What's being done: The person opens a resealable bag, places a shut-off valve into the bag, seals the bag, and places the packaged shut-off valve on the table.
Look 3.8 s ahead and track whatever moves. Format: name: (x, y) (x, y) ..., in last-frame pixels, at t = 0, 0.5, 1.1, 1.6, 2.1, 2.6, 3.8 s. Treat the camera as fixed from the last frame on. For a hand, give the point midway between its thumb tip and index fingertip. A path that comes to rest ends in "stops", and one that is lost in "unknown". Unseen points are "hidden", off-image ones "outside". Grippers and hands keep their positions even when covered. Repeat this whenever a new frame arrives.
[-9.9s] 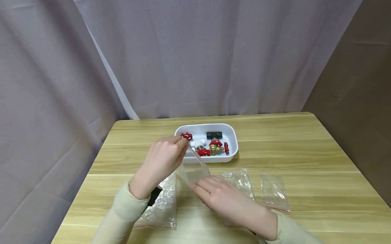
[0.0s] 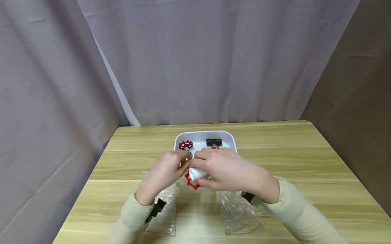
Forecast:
white shut-off valve with red handwheel: (195, 176) (195, 175) (195, 176) (197, 181) (199, 186) (199, 186) (197, 181)
right hand: (202, 174) (203, 173) (204, 173) (207, 177) (207, 180) (209, 180) (213, 166)

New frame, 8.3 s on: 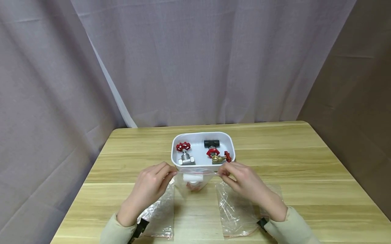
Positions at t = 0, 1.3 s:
left hand: (183, 172) (191, 175)

